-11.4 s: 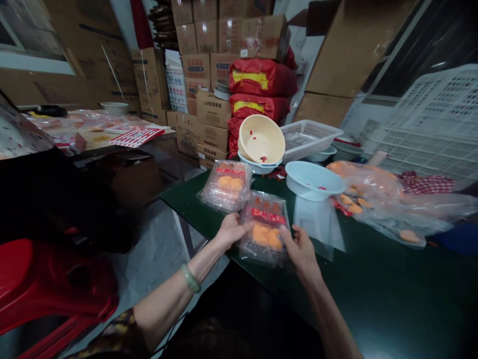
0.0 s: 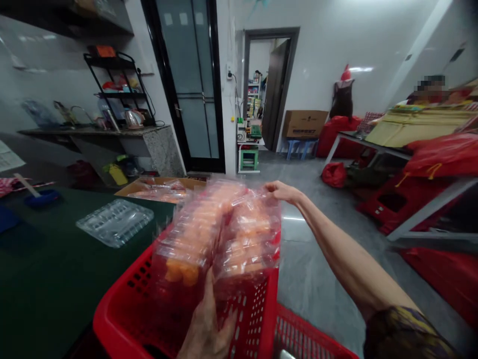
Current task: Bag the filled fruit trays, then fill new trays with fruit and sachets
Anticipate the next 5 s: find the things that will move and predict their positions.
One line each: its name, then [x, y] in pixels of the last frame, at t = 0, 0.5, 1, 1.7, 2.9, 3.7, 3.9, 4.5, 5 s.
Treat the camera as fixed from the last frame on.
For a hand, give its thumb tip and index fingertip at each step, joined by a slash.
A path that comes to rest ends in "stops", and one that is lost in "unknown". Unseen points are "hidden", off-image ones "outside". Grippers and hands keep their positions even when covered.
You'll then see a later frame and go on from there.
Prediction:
right hand: [265, 198]/[263, 197] [258, 193]/[262, 194] [282, 191]/[278, 189] [279, 247]/[292, 221] [284, 205]/[285, 195] [280, 189]/[268, 197] [272, 201]/[262, 210] [263, 196]/[270, 177] [263, 203]/[271, 206]

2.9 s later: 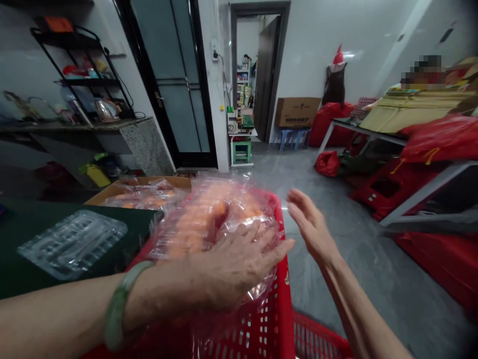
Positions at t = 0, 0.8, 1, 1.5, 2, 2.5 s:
large stack of bagged fruit trays: hidden [256, 249] [259, 259] [243, 272] [239, 267] [239, 264]
bagged tray of orange fruit: hidden hidden hidden [244, 208] [254, 211] [249, 200]
right hand: [288, 209]/[287, 195] [281, 189]/[267, 197] [274, 207]/[260, 215] [261, 198]/[268, 173] [261, 206]/[270, 208] [257, 190]/[263, 192]

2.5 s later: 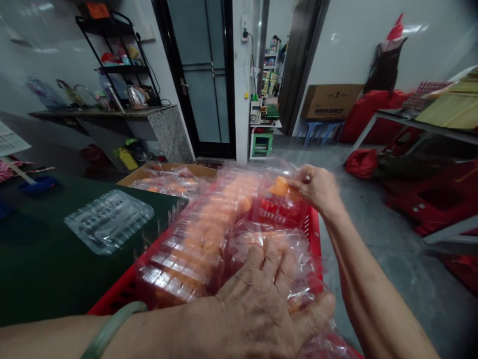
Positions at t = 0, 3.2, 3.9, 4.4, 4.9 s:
large stack of bagged fruit trays: [273, 269] [276, 271] [238, 278] hidden hidden
left hand: [297, 332]/[330, 297] outside/[266, 343] unknown

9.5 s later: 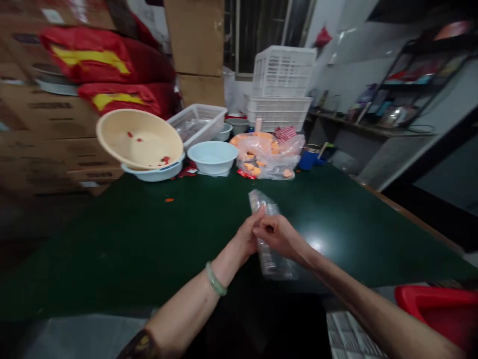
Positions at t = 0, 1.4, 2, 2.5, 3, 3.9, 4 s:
stack of empty clear plastic trays: [272, 237] outside outside [98, 237] [147, 241] [150, 248] [148, 248]
single empty clear plastic tray: hidden [39, 256] [11, 256] stops
right hand: [258, 227]/[268, 238] [145, 211]/[152, 216] [162, 209]/[168, 202] [159, 168]/[164, 169] [123, 243]/[139, 246] [129, 250]/[144, 250] [127, 253]/[139, 253]

